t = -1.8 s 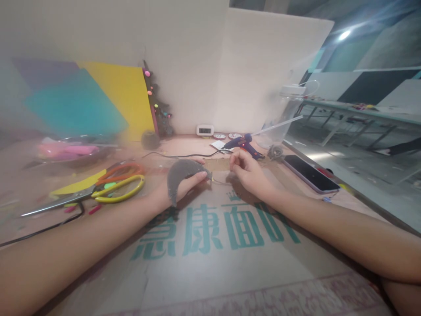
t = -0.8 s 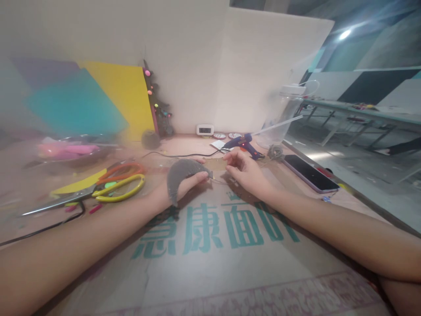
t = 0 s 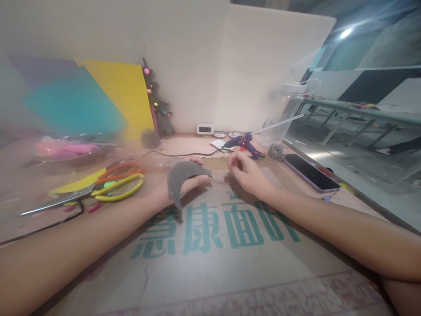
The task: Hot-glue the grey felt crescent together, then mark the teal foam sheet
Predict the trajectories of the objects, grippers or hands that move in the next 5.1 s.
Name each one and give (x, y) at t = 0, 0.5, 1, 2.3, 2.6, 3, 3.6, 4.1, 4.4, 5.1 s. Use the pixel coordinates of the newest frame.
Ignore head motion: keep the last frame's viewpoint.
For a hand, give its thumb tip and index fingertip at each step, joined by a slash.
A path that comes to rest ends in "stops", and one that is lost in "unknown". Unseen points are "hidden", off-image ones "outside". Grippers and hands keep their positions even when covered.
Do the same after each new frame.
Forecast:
grey felt crescent: (179, 174) (195, 153) (193, 150) (191, 155) (194, 188) (203, 193) (190, 199) (190, 199) (189, 198) (191, 203)
short piece of twine: (219, 180) (219, 178) (220, 178) (213, 173) (219, 176) (220, 174) stops
left hand: (209, 176)/(204, 184) (206, 170)/(201, 176) (207, 169)/(203, 173) (206, 172)/(205, 173) (208, 184)/(210, 167) (206, 169)/(212, 168) (208, 172)/(211, 167) (208, 172)/(210, 167) (207, 171)/(209, 165) (207, 172)/(208, 169)
right hand: (233, 167)/(231, 166) (227, 167)/(226, 162) (225, 167)/(225, 163) (227, 167)/(225, 163) (226, 166)/(223, 162) (228, 164)/(225, 161) (229, 166)/(225, 161) (226, 168)/(224, 164) (231, 169)/(226, 166) (226, 168)/(223, 164)

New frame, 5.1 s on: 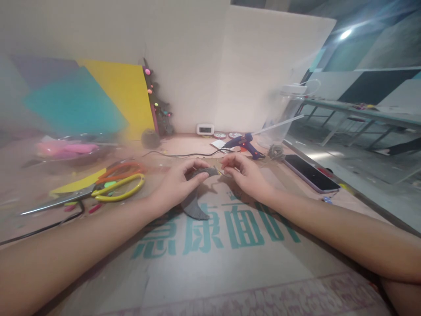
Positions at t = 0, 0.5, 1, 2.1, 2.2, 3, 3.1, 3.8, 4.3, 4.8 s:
grey felt crescent: (191, 204) (191, 205) (203, 170) (204, 171) (204, 171) (211, 176) stops
short piece of twine: (220, 172) (220, 172) (216, 172) (217, 176) (217, 177) (218, 177) (218, 178) (219, 179) (221, 181) (227, 176)
left hand: (208, 172)/(208, 169) (208, 172)/(206, 171) (197, 170)/(200, 168) (206, 173)/(205, 173) (206, 173)/(205, 172) (204, 177)/(208, 180) stops
right hand: (227, 168)/(223, 164) (224, 169)/(219, 165) (224, 169)/(218, 172) (222, 170)/(227, 176) (223, 170)/(224, 177) (224, 173)/(214, 164) (222, 177)/(212, 163) (220, 174)/(213, 163) (222, 172)/(216, 168) (246, 145)/(251, 152)

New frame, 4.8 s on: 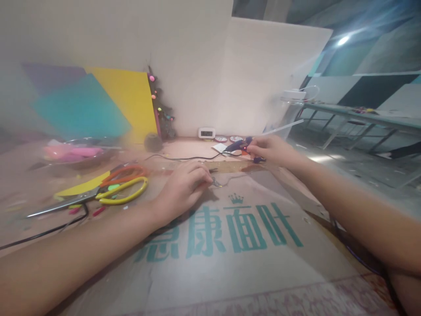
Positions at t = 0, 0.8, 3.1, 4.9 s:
grey felt crescent: (214, 181) (215, 181) (208, 173) (208, 173)
blue hot glue gun: (241, 145) (243, 146) hidden (252, 162)
left hand: (207, 182)/(210, 184) (208, 185)/(211, 186) (200, 174)/(203, 176) (197, 174)/(202, 174)
right hand: (247, 149)/(252, 156) (244, 157)/(244, 148) unknown

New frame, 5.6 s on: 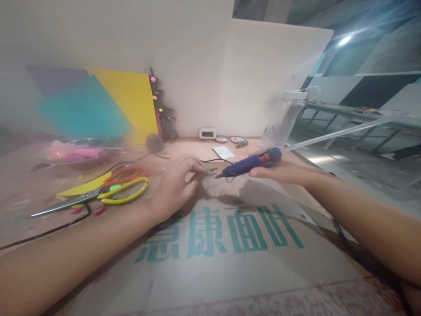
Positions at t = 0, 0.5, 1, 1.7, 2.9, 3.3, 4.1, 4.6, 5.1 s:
grey felt crescent: (208, 172) (209, 173) (210, 173) (207, 172) (207, 172) (213, 177) (215, 180) (215, 182) (216, 183)
blue hot glue gun: (252, 163) (254, 162) (255, 162) (255, 161) (253, 164) (259, 134) (246, 145) stops
short piece of twine: hidden hidden hidden hidden hidden (230, 178) (230, 178) (230, 178) (225, 186)
left hand: (198, 174)/(202, 174) (198, 174)/(203, 175) (199, 174)/(204, 176) (200, 173)/(202, 173) (200, 173)/(202, 173) (205, 181)/(209, 182) (209, 184)/(212, 186) (204, 182)/(210, 187) (206, 182)/(210, 187)

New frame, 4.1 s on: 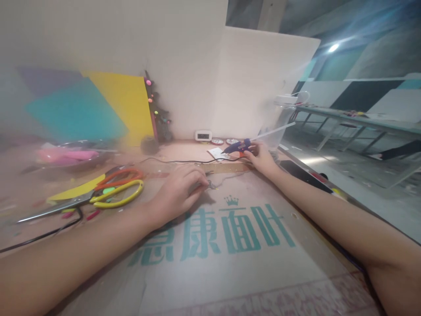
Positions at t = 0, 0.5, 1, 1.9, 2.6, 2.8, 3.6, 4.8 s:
grey felt crescent: (210, 182) (210, 184) (211, 185) (208, 181) (208, 178) (207, 179) (211, 205) (210, 213)
short piece of twine: (226, 179) (226, 179) (219, 187) (217, 183) (215, 180) (217, 181) (216, 173) (215, 181)
left hand: (204, 186)/(207, 187) (199, 184)/(205, 188) (201, 183)/(205, 189) (201, 181)/(203, 184) (198, 180)/(201, 181) (200, 181)/(202, 180) (205, 181)/(207, 164) (204, 186)/(209, 179)
right hand: (245, 151)/(249, 146) (233, 162)/(229, 158) (222, 178)/(223, 180) (220, 182)/(221, 185) (219, 183)/(216, 184) (224, 184)/(215, 173) (222, 177)/(221, 166) (220, 184)/(217, 185)

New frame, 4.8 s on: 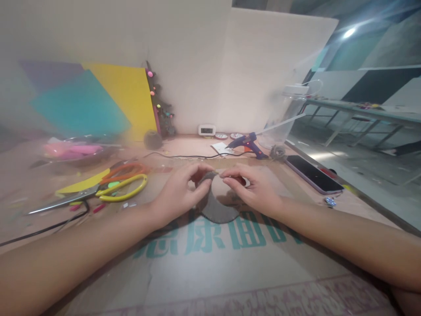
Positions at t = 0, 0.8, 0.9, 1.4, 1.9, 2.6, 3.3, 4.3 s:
grey felt crescent: (214, 208) (211, 176) (212, 176) (215, 178) (219, 176) (220, 176) (220, 177) (215, 178)
short piece of twine: (219, 176) (220, 182) (220, 182) (219, 183) (221, 182) (221, 181) (222, 184) hidden
left hand: (208, 181)/(213, 174) (202, 177)/(207, 180) (203, 178)/(208, 179) (207, 182)/(210, 181) (209, 186)/(211, 183) (209, 185)/(213, 182) (207, 188)/(211, 188) (212, 175)/(215, 168)
right hand: (225, 179)/(221, 180) (227, 185)/(217, 177) (226, 183)/(217, 174) (222, 181)/(219, 177) (228, 181)/(226, 183) (226, 181)/(225, 184) (229, 184)/(230, 189) (221, 183)/(224, 185)

